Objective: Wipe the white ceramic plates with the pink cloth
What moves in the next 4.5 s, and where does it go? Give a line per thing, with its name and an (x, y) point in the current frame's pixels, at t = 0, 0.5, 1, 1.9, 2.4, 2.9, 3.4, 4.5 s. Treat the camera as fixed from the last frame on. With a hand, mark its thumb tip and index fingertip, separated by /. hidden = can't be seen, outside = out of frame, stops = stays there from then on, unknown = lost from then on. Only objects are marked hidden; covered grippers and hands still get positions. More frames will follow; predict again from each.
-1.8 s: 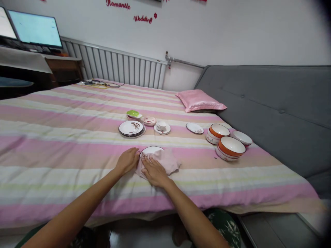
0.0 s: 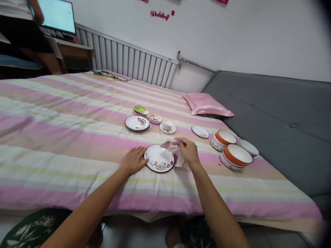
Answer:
pink cloth: (175, 149) (166, 160) (160, 157) (149, 150) (167, 162) (157, 147) (146, 148) (169, 177)
right hand: (181, 143)/(174, 139) (181, 152)/(178, 151) (163, 156)/(164, 152) (146, 156)/(144, 147) (166, 170)/(164, 159) (159, 150)/(156, 143) (147, 149)/(143, 144) (170, 160)/(174, 160)

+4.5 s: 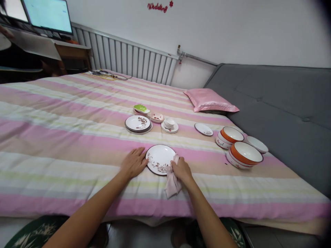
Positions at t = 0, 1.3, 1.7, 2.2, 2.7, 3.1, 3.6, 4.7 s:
pink cloth: (173, 179) hidden (169, 134) (175, 135) (171, 140) (171, 137) (167, 132) (177, 143)
large white floral plate: (161, 159) (162, 121) (164, 122) (165, 130) (161, 134) (166, 126) (160, 122) (163, 144)
left hand: (149, 159)/(149, 151) (163, 127)/(160, 125) (164, 128)/(160, 125) (163, 133)/(161, 131) (152, 123)/(156, 126) (168, 132)/(166, 130) (163, 129)/(160, 126) (157, 139)/(161, 133)

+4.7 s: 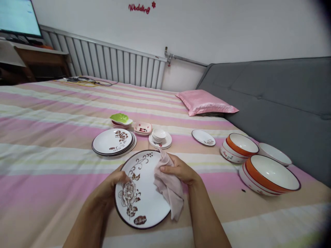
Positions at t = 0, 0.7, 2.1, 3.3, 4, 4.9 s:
pink cloth: (169, 184) (159, 163) (169, 186) (170, 164) (168, 190) (166, 168)
large white floral plate: (144, 189) (148, 148) (150, 207) (154, 161) (150, 214) (149, 169)
left hand: (132, 181)/(143, 161) (147, 157)/(147, 151) (140, 186)/(147, 175) (147, 167)/(148, 162) (142, 187)/(142, 181) (137, 164)/(131, 164)
right hand: (162, 168)/(155, 156) (164, 147)/(169, 136) (158, 174)/(153, 169) (171, 147)/(171, 143) (154, 181)/(151, 177) (165, 149)/(162, 147)

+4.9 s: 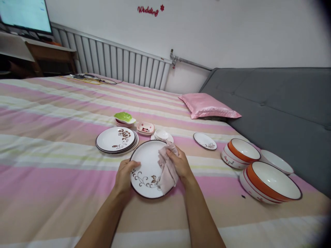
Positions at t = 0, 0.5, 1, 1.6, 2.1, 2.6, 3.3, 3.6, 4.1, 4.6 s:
pink cloth: (168, 169) (149, 170) (176, 161) (171, 164) (152, 166) (166, 157) (167, 158) (164, 160) (172, 170) (157, 180)
large white floral plate: (152, 169) (134, 153) (161, 157) (154, 165) (136, 151) (152, 148) (151, 148) (144, 146) (134, 142) (143, 142)
left hand: (140, 163)/(134, 162) (123, 159)/(123, 160) (140, 156)/(150, 155) (142, 154)/(146, 165) (116, 153)/(122, 151) (145, 158)/(148, 157) (156, 166)/(157, 160) (151, 162)/(147, 150) (145, 158)/(140, 147) (152, 158)/(145, 147)
right hand: (167, 150)/(165, 148) (152, 152)/(150, 149) (178, 145)/(176, 143) (171, 149)/(168, 145) (154, 155)/(147, 156) (171, 146)/(166, 145) (169, 147)/(165, 145) (167, 148)/(161, 148) (176, 150)/(167, 155) (155, 157)/(149, 158)

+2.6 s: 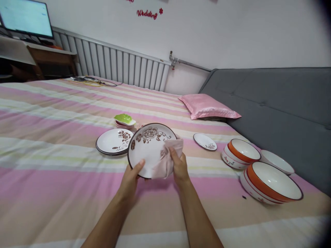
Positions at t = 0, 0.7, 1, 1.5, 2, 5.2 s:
pink cloth: (167, 158) (167, 159) (164, 162) (172, 171) (157, 181) (161, 170)
large white floral plate: (152, 149) (151, 150) (144, 147) (134, 144) (141, 144) (206, 140)
left hand: (145, 159)/(148, 159) (156, 168)/(157, 161) (152, 163)/(147, 151) (146, 160)/(140, 149) (152, 159)/(146, 149) unknown
right hand: (171, 148)/(166, 147) (168, 148)/(165, 146) (167, 150)/(161, 149) (176, 151)/(167, 156) (155, 159)/(149, 159) (170, 154)/(162, 154)

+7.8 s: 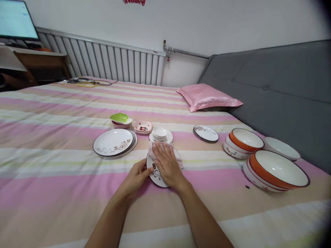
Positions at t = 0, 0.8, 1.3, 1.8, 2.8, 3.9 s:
pink cloth: (164, 152) (158, 147) (147, 157) (168, 142) (148, 157) (167, 140)
small white floral plate: (162, 166) (146, 143) (154, 144) (164, 158) (149, 145) (162, 165)
left hand: (158, 168)/(160, 162) (141, 154)/(138, 147) (144, 156)/(147, 150) (158, 164)/(162, 164) (143, 156)/(145, 151) (155, 166)/(161, 157)
right hand: (156, 161)/(152, 146) (158, 156)/(157, 144) (151, 162)/(143, 154) (170, 150)/(168, 140) (156, 161)/(146, 156) (170, 151)/(169, 137)

